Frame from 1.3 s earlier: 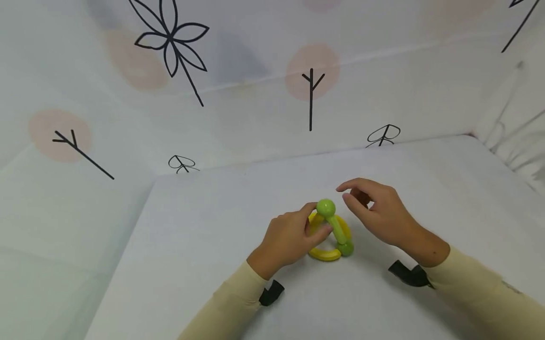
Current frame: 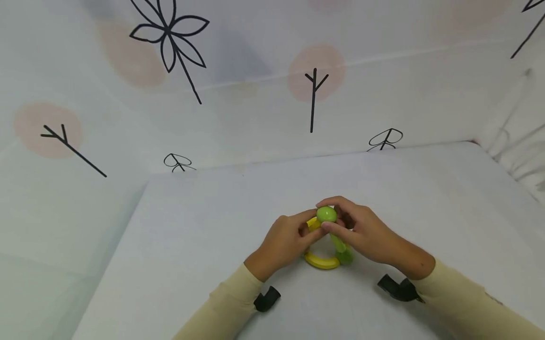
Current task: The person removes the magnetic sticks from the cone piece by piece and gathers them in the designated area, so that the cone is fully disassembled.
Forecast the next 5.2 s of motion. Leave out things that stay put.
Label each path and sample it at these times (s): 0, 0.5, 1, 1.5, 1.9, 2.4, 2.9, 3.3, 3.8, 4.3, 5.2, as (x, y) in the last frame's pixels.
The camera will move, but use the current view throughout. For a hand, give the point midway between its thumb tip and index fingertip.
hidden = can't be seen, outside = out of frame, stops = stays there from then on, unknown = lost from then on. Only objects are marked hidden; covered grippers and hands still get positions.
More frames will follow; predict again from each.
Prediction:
green magnetic ball: (326, 215) (328, 213) (333, 207) (348, 195) (355, 205) stops
light green straight stick: (338, 242) (338, 242) (338, 242) (338, 242) (338, 242) (338, 242) (338, 242) (333, 234) (340, 234) (349, 236) (359, 237)
yellow straight stick: (312, 225) (312, 224) (314, 224) (315, 224) (315, 223) (316, 223) (313, 224) (309, 226) (289, 225) (281, 240) hidden
left hand: (335, 226) (337, 225) (336, 223) (336, 222) (336, 222) (336, 222) (328, 225) (318, 231) (303, 234) (291, 245) (299, 251)
right hand: (329, 219) (332, 215) (337, 208) (349, 196) (357, 205) (357, 209) (354, 206) (343, 247) (346, 249) (351, 249) (362, 247)

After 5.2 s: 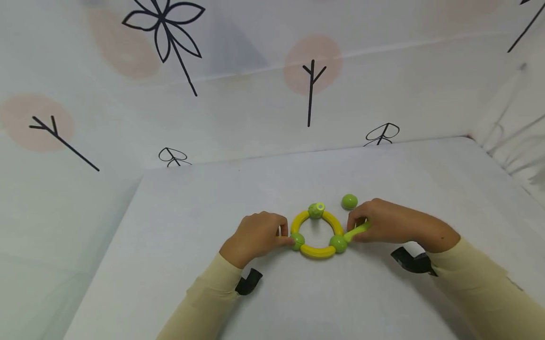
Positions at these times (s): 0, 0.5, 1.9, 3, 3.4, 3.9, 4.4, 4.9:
light green straight stick: (319, 209) (319, 209) (315, 215) (324, 207) (320, 212) (318, 212) (319, 214) (338, 196)
left hand: (296, 246) (296, 247) (318, 215) stops
right hand: (359, 241) (358, 246) (323, 211) (328, 212) (322, 217) (321, 219) (322, 220) (340, 199)

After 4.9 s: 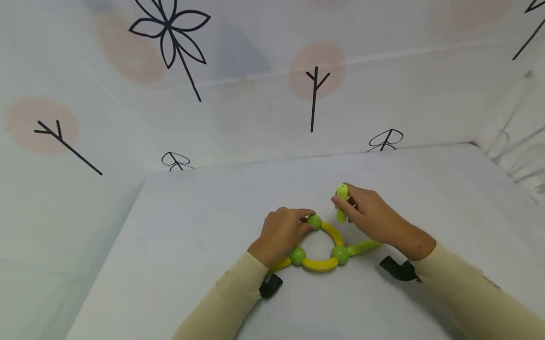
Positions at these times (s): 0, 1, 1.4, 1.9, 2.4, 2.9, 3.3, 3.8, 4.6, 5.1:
light green straight stick: (342, 202) (375, 195) (378, 198) stops
light green straight stick: (364, 246) (364, 246) (364, 246) (364, 246) (364, 246) (354, 248) (359, 253) (349, 264) (346, 266) (346, 267)
yellow ring with green balls: (318, 246) (317, 246) (318, 246) (317, 245) (317, 247) (315, 245) (313, 244) (307, 245) stops
left hand: (323, 223) (322, 223) (323, 223) (323, 222) (332, 233) (334, 266) (326, 268) (330, 262) stops
right hand: (344, 205) (377, 196) (380, 194) (378, 187) (357, 207) (349, 249) (355, 257) (344, 265) (346, 270) (345, 270)

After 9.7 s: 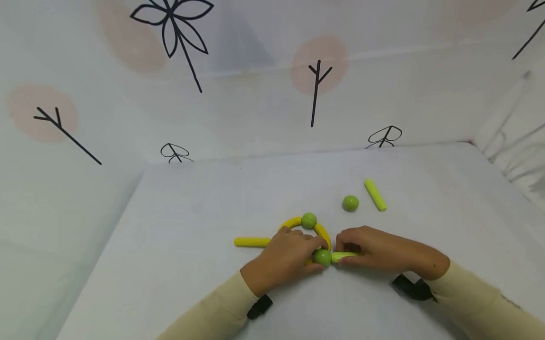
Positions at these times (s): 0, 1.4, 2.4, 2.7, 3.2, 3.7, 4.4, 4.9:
light green straight stick: (346, 256) (381, 193) (386, 196) stops
yellow straight stick: (253, 242) (253, 242) (253, 242) (256, 242) (261, 242) (267, 242) (271, 241) (270, 239)
left hand: (333, 260) (333, 263) (326, 255) (310, 236) (290, 233) (284, 244) stops
right hand: (346, 263) (379, 186) (390, 181) (343, 215) (316, 251) (319, 265) (325, 266) (327, 266)

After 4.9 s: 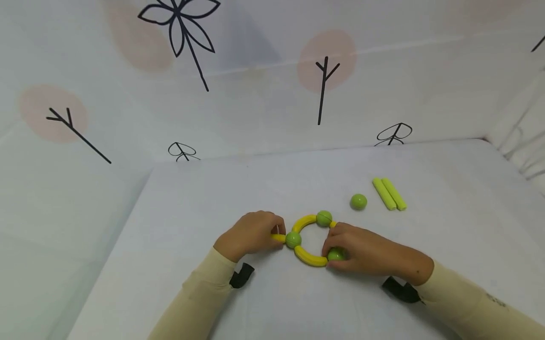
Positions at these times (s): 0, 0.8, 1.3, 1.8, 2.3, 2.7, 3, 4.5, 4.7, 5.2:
yellow straight stick: (278, 238) (281, 237) (281, 237) (281, 212) (307, 187) (354, 168) (386, 171) (413, 194) stops
yellow ring with green balls: (317, 240) (320, 239) (320, 241) (323, 240) (329, 249) (329, 251) (331, 252) (327, 255) stops
left hand: (290, 245) (296, 242) (295, 241) (299, 201) (324, 175) (364, 171) (394, 176) (347, 190) (323, 216) (311, 245)
right hand: (335, 265) (332, 266) (332, 266) (336, 269) (343, 279) (344, 281) (346, 284) (342, 284) (341, 283) (336, 251)

